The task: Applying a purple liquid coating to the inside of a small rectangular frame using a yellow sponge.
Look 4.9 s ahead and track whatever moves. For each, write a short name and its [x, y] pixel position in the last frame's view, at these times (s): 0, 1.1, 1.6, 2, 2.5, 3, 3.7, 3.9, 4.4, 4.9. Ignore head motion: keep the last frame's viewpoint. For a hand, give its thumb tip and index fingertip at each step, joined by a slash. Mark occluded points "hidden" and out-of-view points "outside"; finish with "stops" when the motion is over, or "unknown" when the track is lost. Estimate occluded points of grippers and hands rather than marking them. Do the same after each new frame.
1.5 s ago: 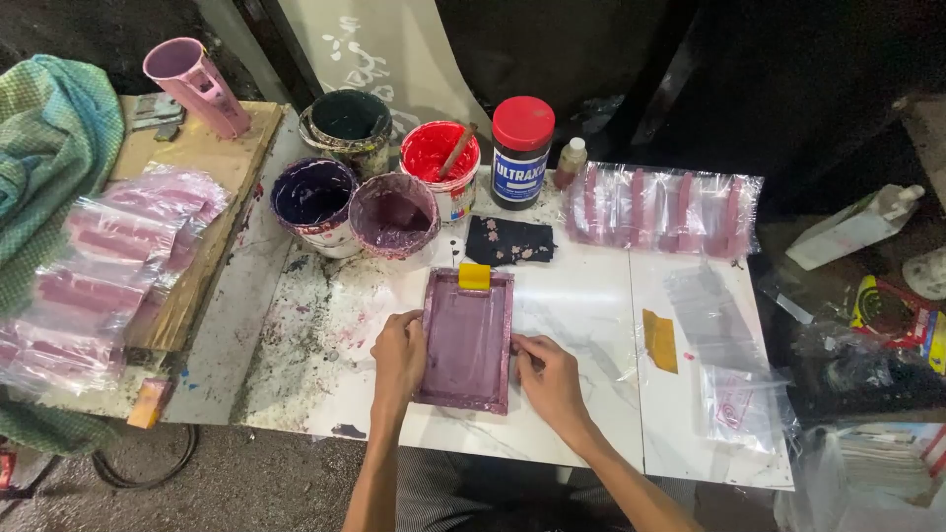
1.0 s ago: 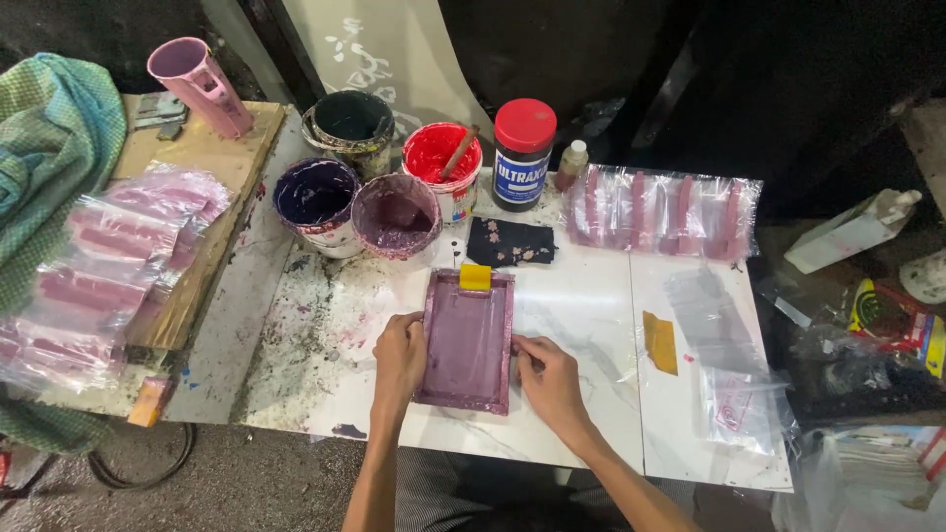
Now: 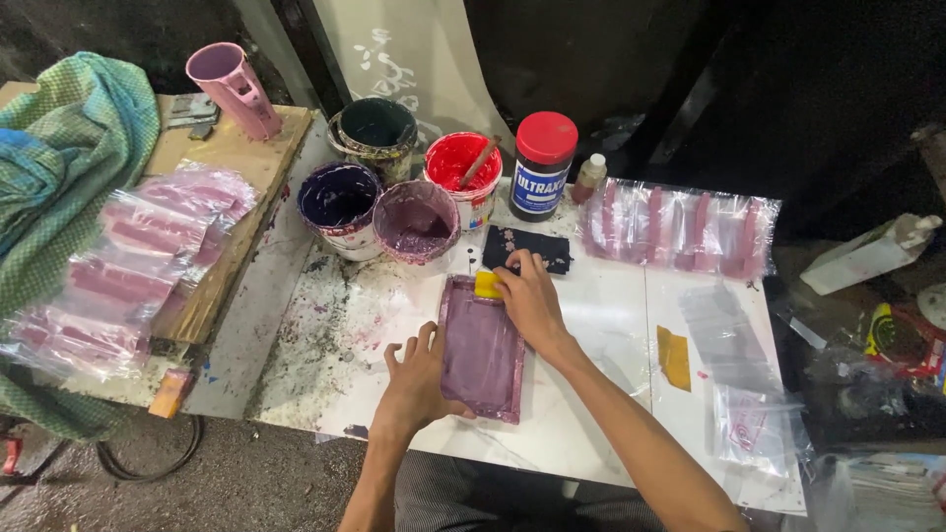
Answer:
small yellow sponge squeegee: [489, 284] [483, 305] [485, 304] [484, 296] [483, 301] [468, 373] [484, 323] [471, 380] [478, 302] [465, 380]
right hand: [499, 285]/[495, 275] [488, 306]/[485, 311] [491, 306]/[488, 307] [492, 295]/[487, 302] [489, 307]/[489, 304] [480, 383]/[480, 386] [490, 330]/[490, 325] [483, 392]/[480, 387] [480, 304]/[480, 307] [478, 395]/[477, 389]

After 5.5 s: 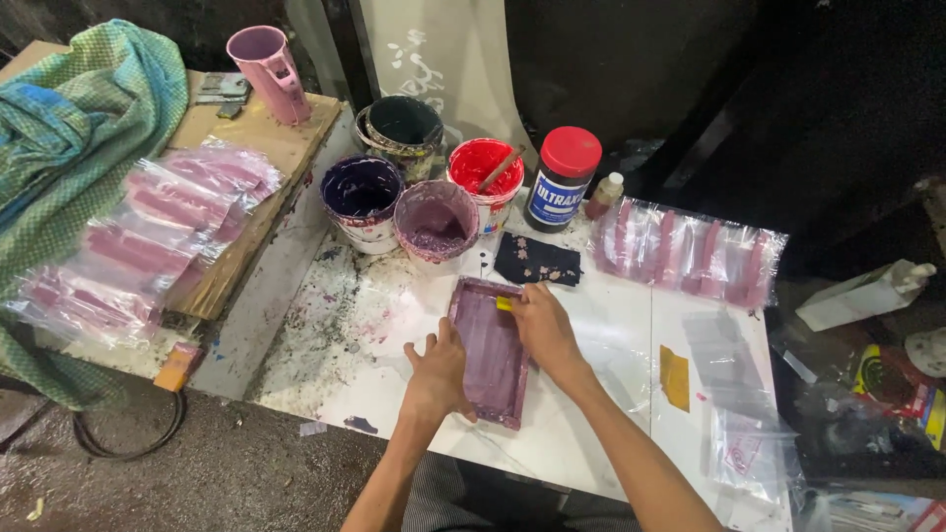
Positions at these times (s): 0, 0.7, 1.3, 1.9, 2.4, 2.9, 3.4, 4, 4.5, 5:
small yellow sponge squeegee: [507, 303] [496, 325] [472, 384] [503, 301] [486, 381] [483, 331] [488, 299] [468, 394] [488, 321] [496, 291]
right hand: [512, 308]/[511, 312] [500, 332]/[498, 334] [482, 398]/[484, 395] [509, 307]/[510, 313] [494, 391]/[487, 388] [492, 346]/[491, 344] [497, 303]/[492, 304] [476, 409]/[473, 397] [494, 326]/[492, 323] [500, 298]/[496, 290]

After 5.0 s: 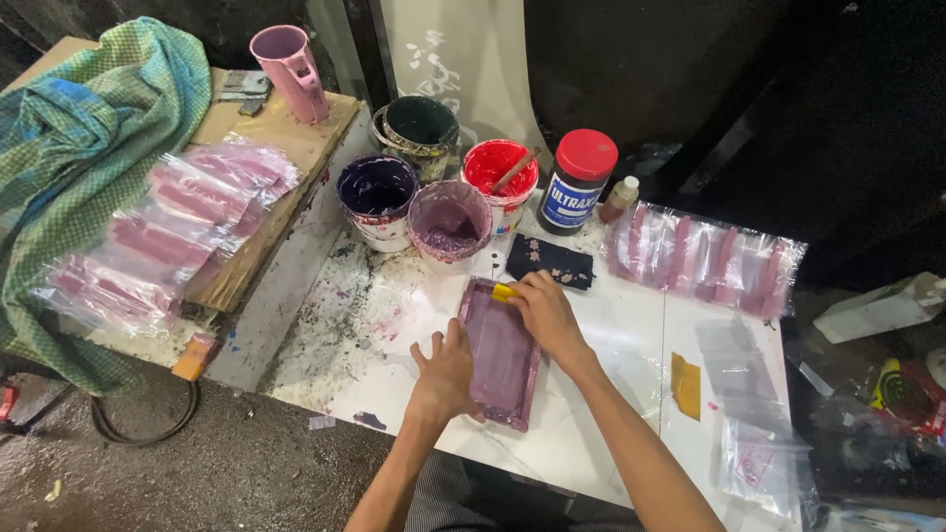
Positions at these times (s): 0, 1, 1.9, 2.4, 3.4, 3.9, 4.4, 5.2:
left hand: [473, 425]/[461, 332] [469, 337]/[458, 324] [460, 332]/[463, 327] stops
right hand: [510, 299]/[507, 292] [551, 373]/[548, 352] stops

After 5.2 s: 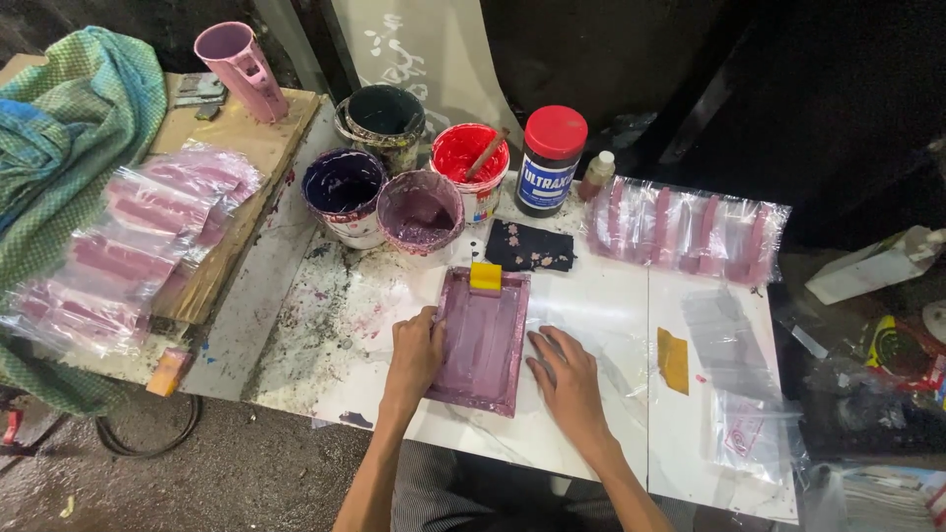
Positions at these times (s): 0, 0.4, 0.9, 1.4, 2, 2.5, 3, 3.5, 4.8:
purple rectangular screen-printing frame: [479, 340] [478, 340] [477, 338] [525, 332] [598, 352] [589, 350] [547, 350] [528, 351] [526, 348]
left hand: [441, 322]/[440, 314] [440, 322]/[439, 314] [437, 318]/[438, 311] [485, 315]/[482, 305] [566, 330]/[552, 310] [441, 341]/[474, 323] [433, 348]/[470, 315] [433, 346]/[465, 336] [436, 346]/[461, 340]
right hand: [532, 364]/[531, 334] [533, 364]/[531, 334] [532, 364]/[530, 336] [564, 360]/[575, 338] [632, 379]/[648, 364] [626, 377]/[641, 361] [586, 371]/[592, 355] [564, 366]/[571, 353] [561, 362]/[570, 348]

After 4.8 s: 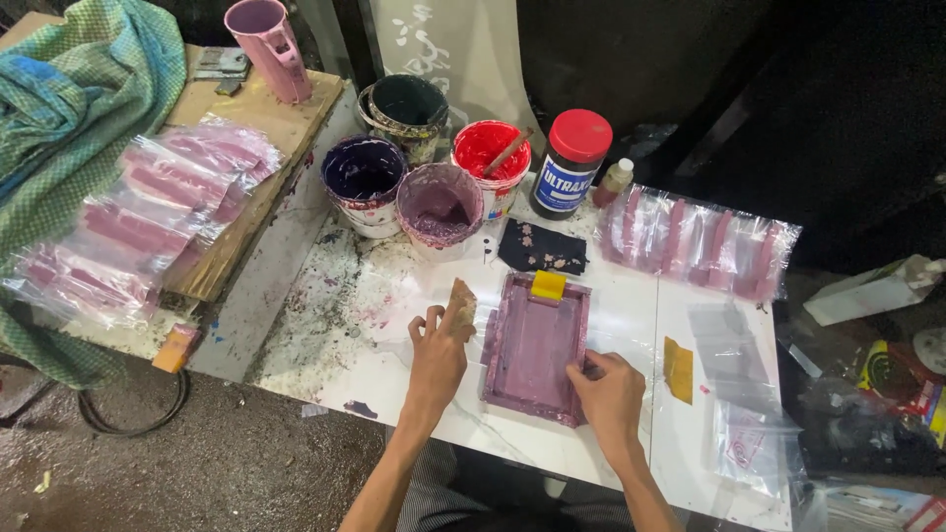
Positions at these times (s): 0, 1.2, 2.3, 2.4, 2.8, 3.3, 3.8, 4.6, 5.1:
small yellow sponge squeegee: [548, 284] [548, 284] [548, 284] [548, 284] [560, 285] [554, 299] stops
left hand: [446, 341]/[471, 336] [487, 337]/[501, 330] [496, 346]/[505, 326] [517, 364]/[505, 323] [525, 420]/[510, 327] [521, 418]/[512, 322] [520, 418]/[511, 331] [516, 416]/[511, 336] [519, 416]/[511, 340]
right hand: [572, 365]/[581, 351] [607, 362]/[604, 353] [599, 354]/[599, 342] [596, 334]/[592, 325] [562, 289]/[562, 276] [556, 305]/[548, 302] stops

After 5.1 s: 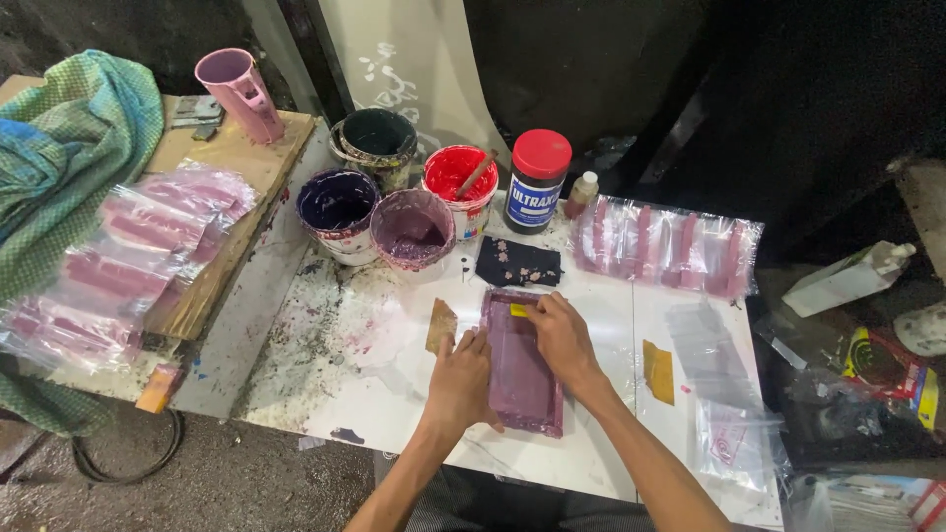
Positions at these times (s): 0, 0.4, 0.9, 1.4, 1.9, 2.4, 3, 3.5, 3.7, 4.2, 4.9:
small yellow sponge squeegee: [522, 310] [517, 381] [526, 314] [534, 369] [525, 339] [521, 338] [515, 384] [514, 330] [512, 313] [505, 365] [521, 372]
right hand: [531, 315]/[523, 315] [533, 400]/[524, 384] [533, 318]/[528, 321] [545, 397]/[539, 372] [532, 346]/[528, 344] [535, 344]/[529, 344] [535, 402]/[520, 386] [524, 335]/[520, 338] [516, 314]/[516, 319] [512, 373]/[505, 373] [535, 378]/[520, 366]

